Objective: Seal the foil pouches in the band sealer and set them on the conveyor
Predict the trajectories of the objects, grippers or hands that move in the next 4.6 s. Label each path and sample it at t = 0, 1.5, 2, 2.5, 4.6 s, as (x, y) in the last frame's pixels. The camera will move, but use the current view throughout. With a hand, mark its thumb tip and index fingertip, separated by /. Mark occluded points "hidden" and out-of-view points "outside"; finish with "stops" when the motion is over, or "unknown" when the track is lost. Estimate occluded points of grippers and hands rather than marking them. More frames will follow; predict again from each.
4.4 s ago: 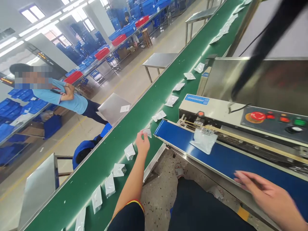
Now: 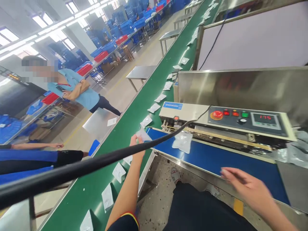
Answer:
white foil pouch: (143, 135) (187, 140) (187, 140) (187, 140) hidden
white foil pouch: (128, 159) (128, 159) (165, 165) (241, 177) (222, 153)
left hand: (141, 136)/(141, 136) (147, 148)/(144, 145) (133, 134)/(136, 135) unknown

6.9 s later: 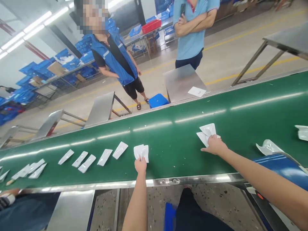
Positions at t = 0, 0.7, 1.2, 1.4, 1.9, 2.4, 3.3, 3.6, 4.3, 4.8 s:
bunch of foil pouches: (207, 134) (291, 222) hidden hidden hidden hidden hidden hidden hidden hidden
right hand: (205, 147)/(210, 141) outside unknown

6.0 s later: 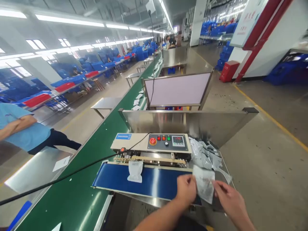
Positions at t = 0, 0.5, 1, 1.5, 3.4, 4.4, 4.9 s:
white foil pouch: (204, 183) (186, 178) (160, 175) (160, 175) hidden hidden hidden
white foil pouch: hidden hidden (199, 151) (206, 182) (87, 184) (87, 184) hidden
white foil pouch: (57, 227) (57, 227) (57, 227) (57, 227) (106, 192) (189, 180) (168, 178)
white foil pouch: hidden outside outside outside outside outside (78, 196)
left hand: (197, 177)/(197, 189) (180, 169)/(183, 178) (174, 177)/(177, 179) (200, 176)/(204, 184) (115, 188)/(114, 194) (182, 172)/(183, 180) (88, 200)/(81, 196)
right hand: (211, 183)/(212, 187) (194, 172)/(195, 177) (198, 149)/(199, 151) (214, 182)/(213, 180) (135, 205)/(137, 198) unknown

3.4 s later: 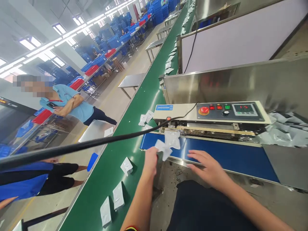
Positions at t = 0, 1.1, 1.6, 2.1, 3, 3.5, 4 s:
white foil pouch: (164, 150) (247, 150) (213, 147) (213, 147) (213, 147) hidden hidden
white foil pouch: (127, 166) (127, 166) (133, 152) (168, 152) (274, 150) (224, 148) (224, 148)
white foil pouch: (118, 195) (118, 195) (118, 195) (118, 195) (118, 195) (118, 195) (132, 149)
left hand: (165, 148)/(165, 153) (240, 141)/(241, 149) (136, 156)/(130, 153) unknown

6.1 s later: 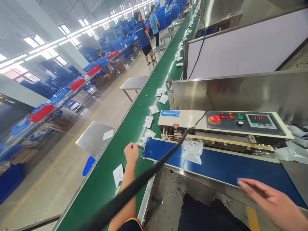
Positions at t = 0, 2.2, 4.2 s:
white foil pouch: (142, 142) (188, 149) hidden
white foil pouch: (118, 175) (137, 157) (194, 150)
white foil pouch: hidden (112, 207) (141, 180)
left hand: (135, 145)/(135, 149) (131, 154)/(133, 158) (135, 183)/(138, 185)
right hand: (239, 180)/(237, 181) (227, 181)/(226, 180) unknown

